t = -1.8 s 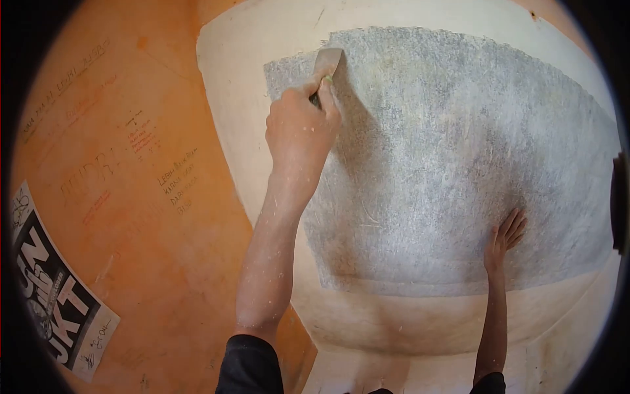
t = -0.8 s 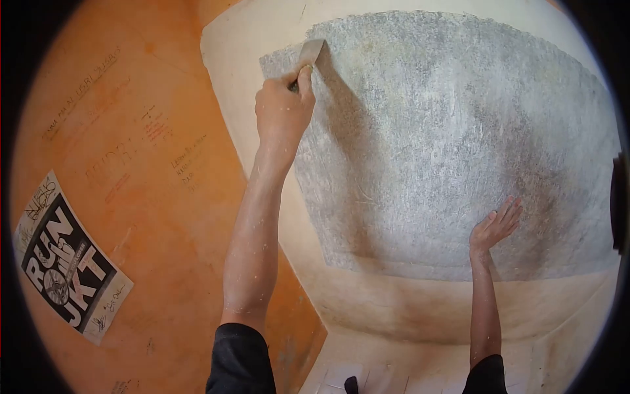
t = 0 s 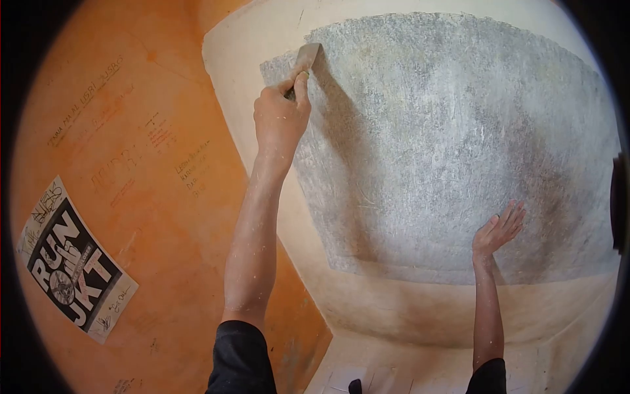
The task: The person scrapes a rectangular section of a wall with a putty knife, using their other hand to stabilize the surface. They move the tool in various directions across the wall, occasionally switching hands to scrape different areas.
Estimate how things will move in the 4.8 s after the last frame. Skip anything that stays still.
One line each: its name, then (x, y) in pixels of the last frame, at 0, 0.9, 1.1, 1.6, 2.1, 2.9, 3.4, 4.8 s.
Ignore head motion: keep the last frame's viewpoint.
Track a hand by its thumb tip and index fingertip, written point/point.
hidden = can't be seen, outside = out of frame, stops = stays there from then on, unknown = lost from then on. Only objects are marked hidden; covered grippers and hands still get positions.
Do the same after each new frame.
putty knife with green handle: (301, 69) (299, 58) (300, 56) (299, 64) (304, 54) (298, 44) (296, 82) (295, 74)
left hand: (300, 74)/(295, 71) (301, 68)/(291, 71) (304, 63)/(292, 69) (301, 76)/(296, 78) (307, 60)/(306, 55) (306, 52)/(293, 56) (292, 90)/(288, 90) (295, 81)/(289, 81)

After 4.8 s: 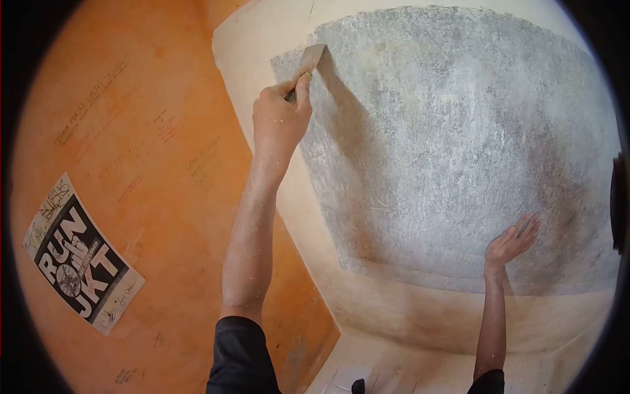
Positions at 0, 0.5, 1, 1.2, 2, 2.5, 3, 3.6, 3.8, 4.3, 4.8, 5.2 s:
putty knife with green handle: (305, 70) (305, 69) (304, 67) (308, 47) (299, 58) (298, 48) (312, 101) (317, 121) (330, 172) (319, 201) (334, 251) (336, 252)
left hand: (305, 77)/(300, 77) (307, 77)/(297, 76) (305, 69)/(297, 70) (306, 52)/(300, 53) (301, 70)/(297, 72) (299, 56)/(297, 57) (312, 114)/(311, 105) (319, 141)/(316, 124) (332, 189)/(329, 173) (318, 217)/(316, 203) (334, 261)/(332, 248) (337, 265)/(337, 253)
right hand: (512, 228)/(529, 211) (512, 228)/(529, 212) (512, 227)/(528, 211) (512, 227)/(529, 211) (512, 228)/(528, 212) (511, 228)/(528, 213) (509, 229)/(527, 215) (493, 248)/(510, 236) (466, 264)/(480, 250) unknown

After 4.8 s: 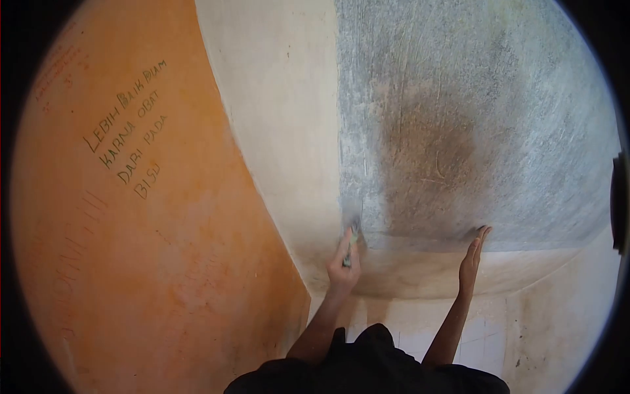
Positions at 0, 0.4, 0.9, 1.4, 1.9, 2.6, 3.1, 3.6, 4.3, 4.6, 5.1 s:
putty knife with green handle: (350, 233) (354, 235) (365, 237) (373, 195) outside outside outside outside outside outside outside
left hand: (354, 247)/(348, 230) (359, 252)/(357, 235) (370, 259)/(359, 236) (377, 219)/(370, 195) outside outside outside outside outside outside outside

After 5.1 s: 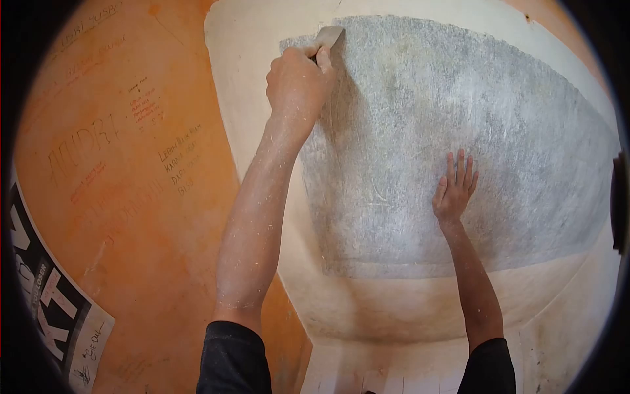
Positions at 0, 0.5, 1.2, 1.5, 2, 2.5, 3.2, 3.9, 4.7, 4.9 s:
putty knife with green handle: (324, 44) (325, 41) (332, 42) (331, 47) (325, 47) (328, 51) (336, 39) (324, 39) (316, 47) (317, 46)
left hand: (322, 54)/(317, 58) (328, 51)/(322, 57) (336, 52)/(329, 58) (332, 59)/(323, 61) (324, 59)/(318, 57) (323, 54)/(317, 56) (341, 49)/(333, 50) (320, 47)/(314, 47) (318, 52)/(311, 53) (320, 54)/(309, 54)

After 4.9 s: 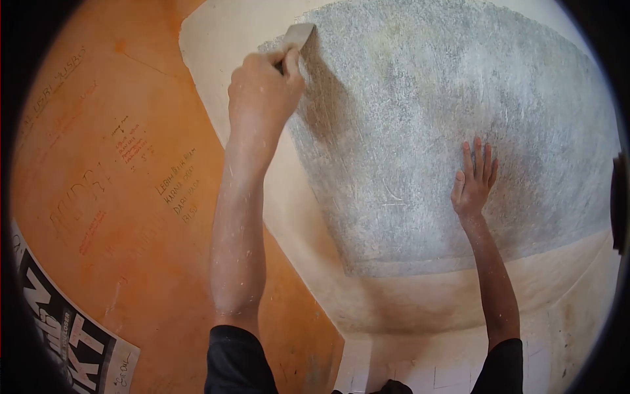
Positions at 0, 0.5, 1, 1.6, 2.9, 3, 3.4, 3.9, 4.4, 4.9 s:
putty knife with green handle: (292, 46) (301, 36) (310, 15) (349, 177) (372, 223) (377, 216) (350, 127) (320, 96) (297, 63) (282, 53)
left hand: (296, 54)/(286, 56) (301, 44)/(296, 42) (316, 23)/(308, 23) (358, 198)/(343, 178) (362, 242)/(359, 224) (344, 247)/(340, 230) (317, 238)/(295, 227) (271, 187)/(261, 172) (266, 194)/(261, 174) (266, 195)/(262, 174)
right hand: (461, 169)/(465, 144) (457, 169)/(463, 144) (455, 171)/(462, 146) (453, 181)/(466, 155) (376, 241)/(377, 229) (378, 234)/(384, 217) (360, 152)/(353, 121) (328, 117)/(323, 90) (309, 82)/(315, 66) (288, 68)/(292, 51)

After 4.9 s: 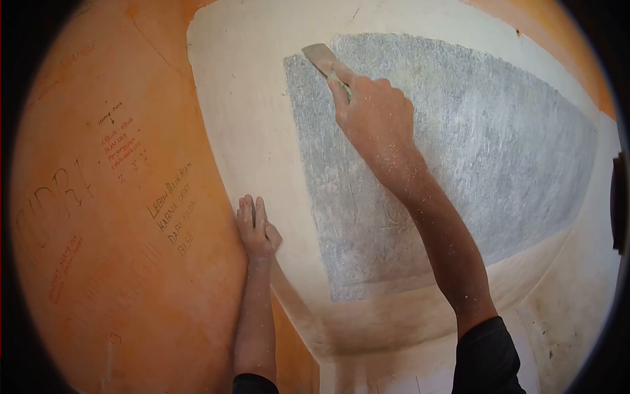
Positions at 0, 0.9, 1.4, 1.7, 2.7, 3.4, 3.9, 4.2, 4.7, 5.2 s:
putty knife with green handle: (330, 72) (335, 81) (337, 64) (341, 75) (340, 63) (339, 85) (336, 75) (334, 75) stops
right hand: (337, 89)/(337, 71) (337, 92)/(343, 80) (343, 80)/(345, 68) (347, 86)/(346, 73) (344, 83)/(344, 60) (344, 105)/(344, 86) (341, 94)/(338, 79) (335, 88)/(331, 71) (340, 98)/(334, 79) (337, 99)/(333, 86)

